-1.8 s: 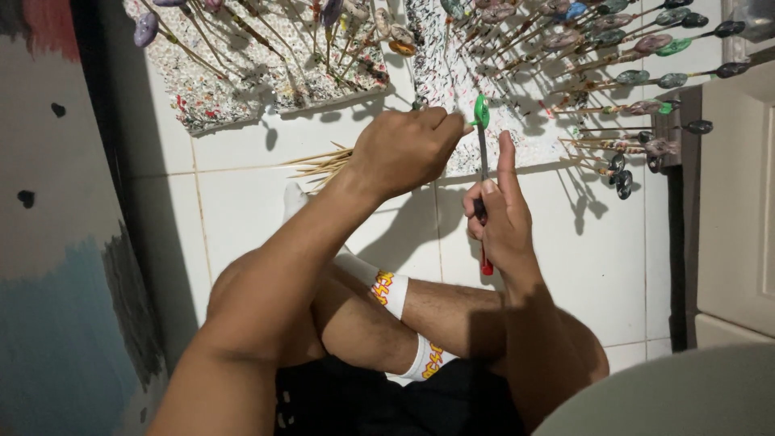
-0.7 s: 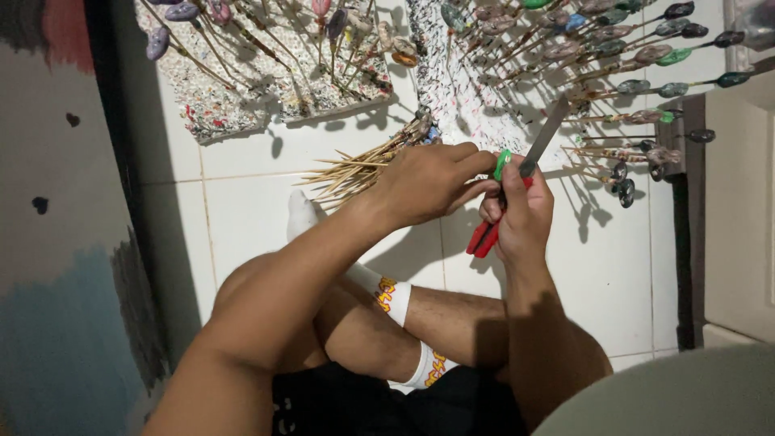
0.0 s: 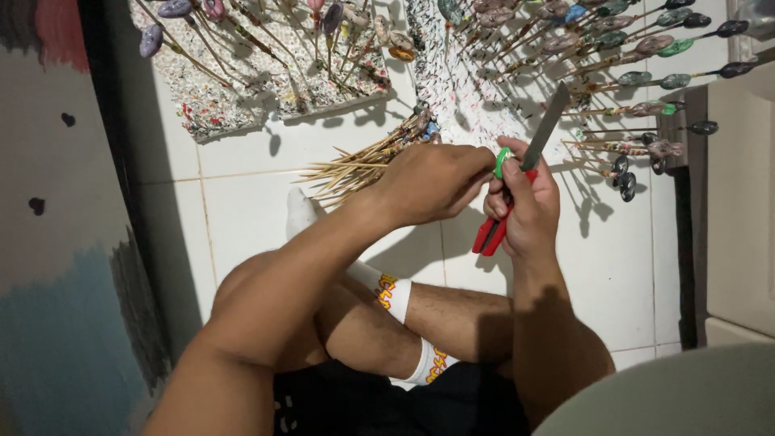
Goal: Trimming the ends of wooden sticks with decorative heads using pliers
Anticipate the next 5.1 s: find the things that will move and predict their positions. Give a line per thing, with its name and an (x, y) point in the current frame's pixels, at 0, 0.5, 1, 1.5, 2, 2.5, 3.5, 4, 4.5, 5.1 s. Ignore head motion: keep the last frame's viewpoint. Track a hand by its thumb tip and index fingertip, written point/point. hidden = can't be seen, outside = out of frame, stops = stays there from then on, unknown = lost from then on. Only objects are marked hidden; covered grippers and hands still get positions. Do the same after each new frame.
red utility knife: (518, 179) (525, 181) (544, 179) (548, 180) (498, 207) (496, 206) (502, 196) (519, 172) (515, 163) (585, 138)
stick with green head: (501, 162) (501, 161) (505, 164) (508, 163) (502, 136) (502, 135) (499, 158) (494, 144) (473, 116) (440, 126)
left hand: (478, 179)/(484, 167) (491, 171)/(484, 163) (492, 168)/(486, 169) (486, 164)/(482, 163) (473, 143)/(472, 146) (469, 146)/(472, 145) (477, 156)/(479, 151) (473, 155)/(478, 143) (434, 123)/(445, 121) (408, 130)/(413, 116)
right hand: (512, 160)/(506, 141) (509, 169)/(508, 159) (518, 171)/(519, 162) (522, 167)/(523, 154) (506, 193)/(510, 149) (504, 186)/(510, 147) (521, 179)/(512, 141) (501, 153)/(500, 145) (493, 146)/(492, 135) (564, 116)/(569, 102)

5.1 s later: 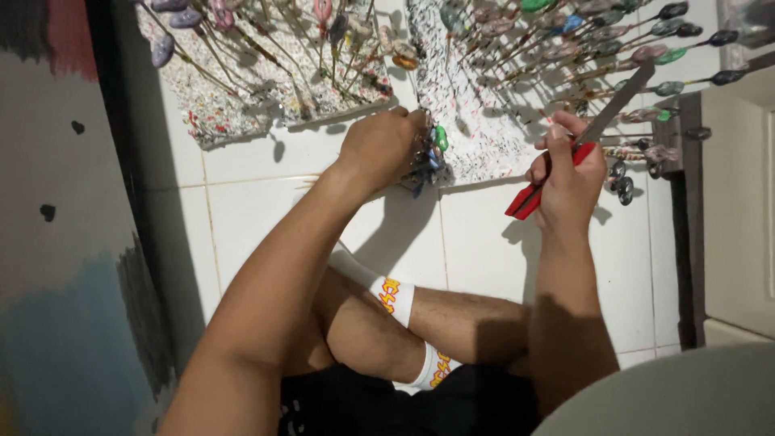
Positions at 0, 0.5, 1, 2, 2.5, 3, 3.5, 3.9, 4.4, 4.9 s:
red utility knife: (579, 150) (608, 78) (642, 176) (506, 213) (494, 214) (495, 211) (499, 201) (489, 203) (487, 199) (480, 202)
stick with pinkish-brown head: (561, 52) (577, 48) (608, 148) (511, 138) (501, 126) (500, 134) (512, 154) (502, 158) (499, 154) (493, 140)
left hand: (409, 142)/(415, 129) (434, 135)/(434, 114) (496, 141)/(495, 122) (485, 149)/(485, 140) (473, 135)/(469, 136) (472, 137)/(467, 152) (487, 161)/(479, 172) (480, 145)/(471, 155) (469, 143)/(458, 159) (456, 140)/(446, 150)
right hand: (558, 129)/(564, 116) (575, 51)/(574, 59) (616, 158)/(610, 157) (517, 201)/(529, 155) (503, 202)/(513, 157) (505, 196)/(518, 150) (509, 177)/(525, 133) (499, 181)/(517, 141) (499, 179)/(518, 140) (489, 184)/(509, 144)

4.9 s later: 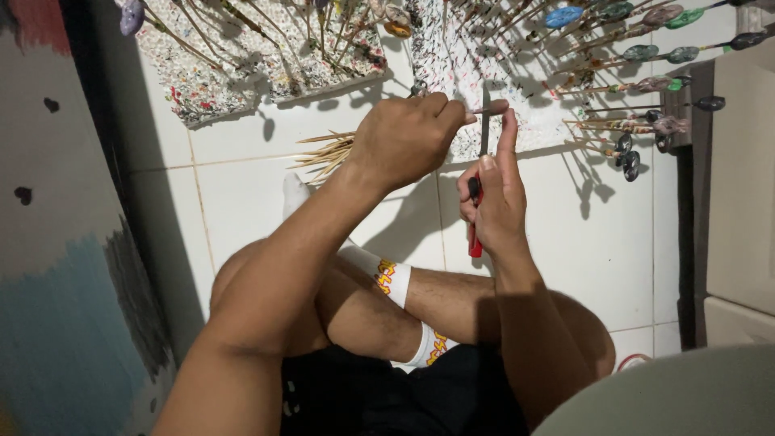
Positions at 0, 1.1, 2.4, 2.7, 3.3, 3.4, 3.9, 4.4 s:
red utility knife: (480, 177) (513, 165) (537, 158) (531, 159) (540, 164) (540, 164) (552, 160) (552, 157)
stick with pinkish-brown head: (494, 108) (489, 104) (510, 151) (505, 152) (512, 148) (511, 149) (520, 150) (523, 155)
left hand: (454, 109)/(443, 120) (462, 121)/(471, 115) (493, 165)/(493, 155) (486, 163)/(487, 152) (503, 147)/(493, 143) (497, 147)/(483, 141) (506, 172)/(501, 143) (488, 164)/(487, 156)
right hand: (489, 157)/(511, 113) (512, 155)/(511, 118) (517, 151)/(507, 136) (515, 148)/(505, 136) (512, 151)/(509, 137) (510, 151)/(507, 139) (536, 146)/(528, 130) (546, 141)/(528, 140)

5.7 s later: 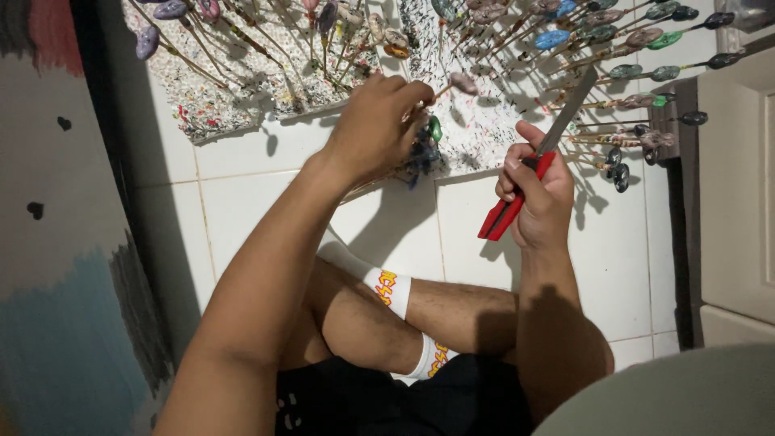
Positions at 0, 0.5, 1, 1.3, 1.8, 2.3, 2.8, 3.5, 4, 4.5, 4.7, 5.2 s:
red utility knife: (539, 162) (536, 160) (581, 94) (591, 65) (575, 179) (562, 182) (494, 203) (490, 205) (499, 197) (493, 194) (489, 195) (482, 198)
stick with pinkish-brown head: (461, 84) (429, 111) (446, 106) (446, 106) hidden hidden hidden hidden hidden hidden hidden hidden
stick with blue head: (551, 39) (551, 39) (551, 39) (570, 31) (545, 169) (540, 173) (496, 117) (480, 113) (502, 136) (496, 147) (489, 140) (486, 119)
left hand: (422, 116)/(425, 102) (387, 126)/(402, 115) (433, 114)/(437, 96) (435, 113)/(438, 95) (515, 180)/(533, 150) (509, 179)/(508, 173) (472, 120)/(469, 123) (464, 116)/(459, 127) (478, 139)/(470, 153) (474, 133)/(465, 150) (469, 127)/(461, 145) (452, 119)/(448, 134)
right hand: (513, 165)/(523, 127) (509, 156)/(520, 127) (558, 67)/(563, 65) (572, 38)/(563, 39) (550, 167)/(547, 160) (543, 175)/(533, 151) (506, 192)/(514, 144) (498, 192)/(505, 144) (511, 178)/(523, 129) (505, 172)/(521, 128) (502, 173)/(519, 130) (494, 178)/(510, 131)

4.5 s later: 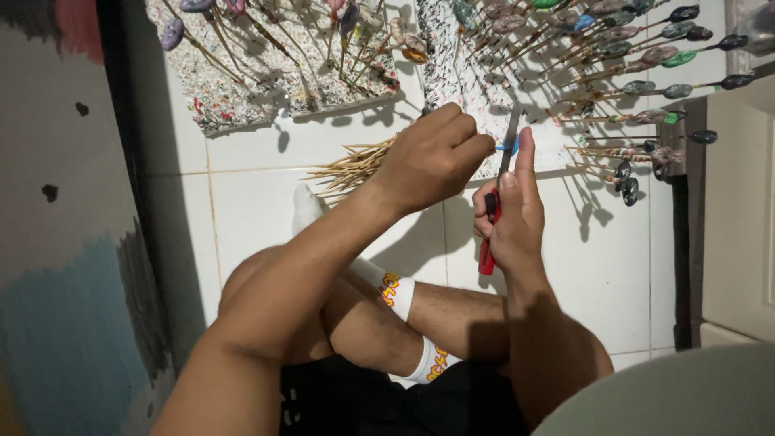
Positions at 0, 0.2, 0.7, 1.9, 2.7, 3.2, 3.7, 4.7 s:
red utility knife: (499, 196) (495, 197) (488, 200) (529, 184) (526, 186) (532, 185) (537, 185) (544, 189)
stick with blue head: (510, 145) (504, 139) (501, 119) (514, 158) (510, 174) (509, 176) (515, 169) (521, 169)
left hand: (484, 134)/(474, 150) (479, 128)/(470, 146) (464, 120)/(459, 135) (492, 165)/(494, 164) (489, 187)/(491, 180) (493, 197)/(491, 181) (504, 175)/(498, 163) (500, 181)/(505, 159)
right hand: (512, 175)/(529, 133) (509, 176)/(527, 135) (501, 181)/(518, 135) (519, 172)/(511, 161) (512, 176)/(504, 159) (514, 177)/(506, 160) (516, 170)/(516, 152) (526, 178)/(525, 154)

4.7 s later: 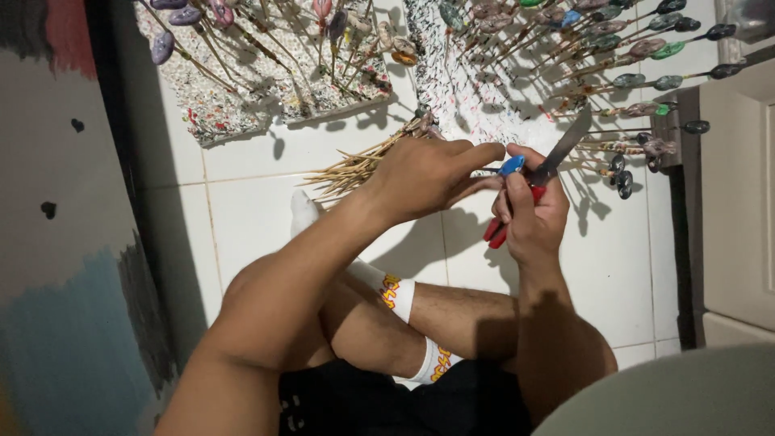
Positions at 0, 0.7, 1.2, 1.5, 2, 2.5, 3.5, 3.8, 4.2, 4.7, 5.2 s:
red utility knife: (536, 184) (535, 185) (513, 199) (494, 200) (495, 198) (499, 192) (501, 191) (498, 188) (498, 187) (506, 191) (503, 184)
stick with blue head: (511, 165) (507, 163) (502, 137) (504, 133) (511, 140) (513, 152) (510, 145) (512, 149) (515, 137) (506, 126) (516, 144)
left hand: (491, 178)/(495, 155) (491, 165)/(484, 157) (471, 143)/(475, 136) (473, 139)/(476, 134) (478, 151)/(485, 137) (479, 160)/(486, 147) (480, 151)/(482, 139) (483, 155)/(487, 140) (481, 143)/(484, 137) (480, 141)/(481, 132) (486, 159)/(489, 143)
right hand: (518, 174)/(516, 149) (512, 175)/(514, 149) (523, 185)/(530, 136) (503, 185)/(515, 138) (505, 181)/(521, 137) (514, 174)/(535, 131) (512, 175)/(530, 128) (511, 169)/(533, 126) (510, 172)/(533, 128) (519, 175)/(533, 129) (516, 169)/(535, 124)

